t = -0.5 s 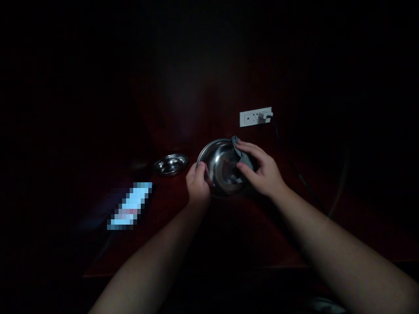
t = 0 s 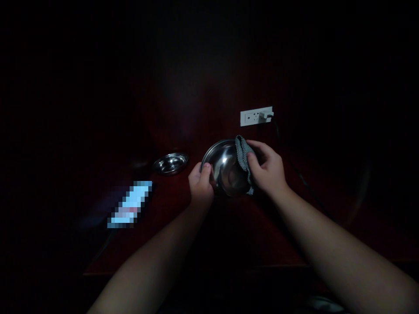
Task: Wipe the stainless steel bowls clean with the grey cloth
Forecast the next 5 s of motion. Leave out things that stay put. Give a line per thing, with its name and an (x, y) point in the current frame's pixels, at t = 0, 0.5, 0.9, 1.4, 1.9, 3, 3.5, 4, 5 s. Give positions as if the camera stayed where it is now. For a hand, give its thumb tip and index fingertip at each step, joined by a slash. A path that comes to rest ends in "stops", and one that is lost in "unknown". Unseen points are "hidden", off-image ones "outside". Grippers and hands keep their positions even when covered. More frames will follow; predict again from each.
grey cloth: (244, 160) (243, 164) (243, 162) (242, 169) (238, 169) (237, 170) (236, 166) (238, 162) (260, 146)
left hand: (208, 162)/(209, 175) (207, 162)/(208, 173) (208, 162)/(209, 173) (209, 163)/(210, 174) (206, 162)/(211, 170) (212, 165)/(216, 169) (209, 164)/(214, 169) (212, 164)/(215, 167) (205, 160)/(206, 170)
right hand: (249, 154)/(246, 142) (245, 154)/(241, 147) (246, 154)/(242, 145) (249, 154)/(248, 140) (241, 156)/(242, 152) (242, 157)/(238, 151) (247, 155)/(245, 148) (242, 157)/(240, 152) (261, 153)/(263, 147)

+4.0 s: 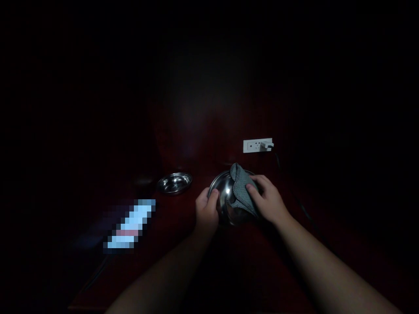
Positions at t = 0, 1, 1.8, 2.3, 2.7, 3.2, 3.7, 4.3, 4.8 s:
grey cloth: (243, 189) (263, 174) (246, 176) (238, 186) (243, 177) (248, 179) (255, 177) (247, 182) (239, 186)
left hand: (217, 189)/(221, 192) (211, 185)/(211, 194) (210, 185)/(210, 194) (212, 186)/(212, 195) (211, 184)/(213, 185) (213, 186)/(215, 187) stops
right hand: (246, 185)/(245, 179) (264, 181)/(266, 176) (260, 189)/(256, 190) (237, 211)/(240, 175) (257, 185)/(248, 176) (253, 182)/(253, 175) (260, 183)/(264, 181) (251, 189)/(251, 186) (242, 198)/(241, 191)

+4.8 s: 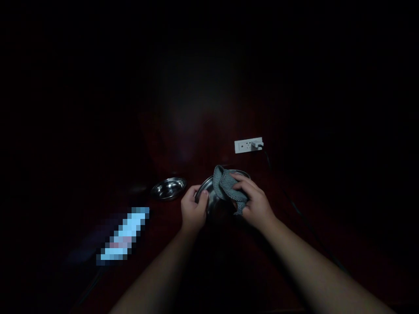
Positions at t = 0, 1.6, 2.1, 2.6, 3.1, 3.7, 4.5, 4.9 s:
stainless steel bowl: (221, 200) (208, 193) (218, 199) (223, 205) (239, 225) hidden hidden hidden
grey cloth: (229, 188) (259, 178) (240, 190) (231, 198) (244, 217) hidden hidden hidden
left hand: (207, 190)/(207, 191) (196, 183)/(194, 180) (207, 185)/(210, 186) (216, 196)/(221, 194) (229, 204)/(232, 203) unknown
right hand: (233, 199)/(231, 192) (251, 177)/(253, 175) (245, 178)/(241, 178) (240, 180)/(242, 178) (257, 193)/(256, 193) unknown

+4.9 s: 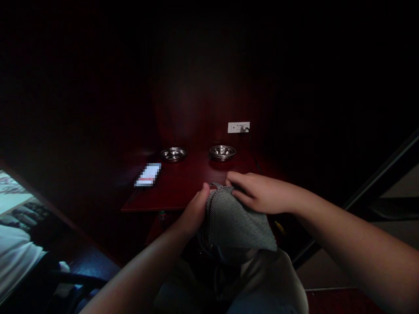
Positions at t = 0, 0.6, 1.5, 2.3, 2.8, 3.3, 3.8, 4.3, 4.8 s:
stainless steel bowl: (224, 235) (224, 229) (222, 205) (218, 188) (222, 161) (221, 141) (220, 152) (215, 154) (216, 153)
grey cloth: (238, 223) (236, 211) (269, 167) (226, 173) (237, 147) (235, 144) (232, 141) (216, 144) (229, 145)
left hand: (209, 183)/(224, 193) (221, 193)/(223, 201) (207, 183)/(201, 170) (206, 175)/(211, 183) (207, 153)/(211, 166) (214, 147)/(213, 157) (216, 158)/(214, 165) (207, 155)/(209, 163) (207, 155)/(206, 165)
right hand: (233, 194)/(230, 193) (247, 193)/(258, 194) (280, 159)/(281, 156) (219, 195)/(225, 163) (236, 151)/(232, 149) unknown

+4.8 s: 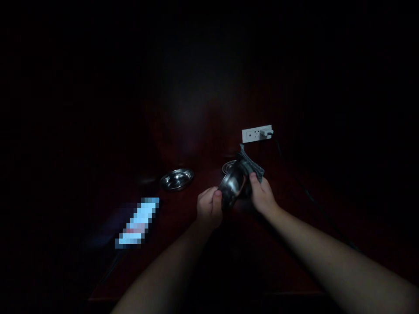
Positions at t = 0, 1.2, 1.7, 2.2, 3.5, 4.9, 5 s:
left hand: (218, 191)/(220, 206) (224, 196)/(223, 206) (225, 196)/(223, 206) (225, 196)/(224, 206) (221, 191)/(223, 203) (227, 194)/(227, 205) (227, 194)/(227, 205)
right hand: (252, 173)/(241, 172) (252, 170)/(245, 180) (253, 170)/(246, 179) (253, 171)/(246, 180) (250, 178)/(242, 161) (249, 175)/(243, 169) (249, 174)/(243, 171)

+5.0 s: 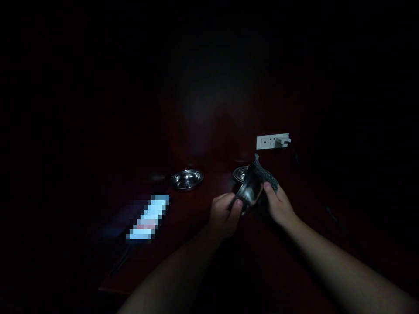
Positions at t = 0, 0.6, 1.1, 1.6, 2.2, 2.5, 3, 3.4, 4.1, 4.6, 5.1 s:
stainless steel bowl: (249, 191) (251, 190) (250, 189) (243, 175) (244, 185) (241, 184) (232, 177) (240, 184) (239, 174) (230, 171) (236, 182)
grey cloth: (266, 176) (268, 177) (268, 191) (255, 200) (259, 180) (261, 180) (251, 188) (259, 181) (255, 194) (253, 183) (249, 183)
left hand: (241, 201)/(240, 213) (244, 205)/(243, 214) (242, 204)/(242, 216) (250, 202)/(258, 191) (240, 199)/(245, 208) (235, 200)/(242, 209) (227, 188)/(235, 196) (232, 195)/(239, 206) (250, 202)/(255, 190) (243, 197)/(250, 192) (239, 198)/(247, 200)
right hand: (265, 183)/(257, 179) (269, 181)/(258, 181) (269, 179)/(258, 187) (261, 188)/(247, 188) (263, 198)/(255, 173) (261, 189)/(249, 179) (253, 202)/(243, 181) (259, 190)/(245, 182) (258, 185)/(248, 186) (264, 191)/(247, 182) (249, 202)/(245, 178)

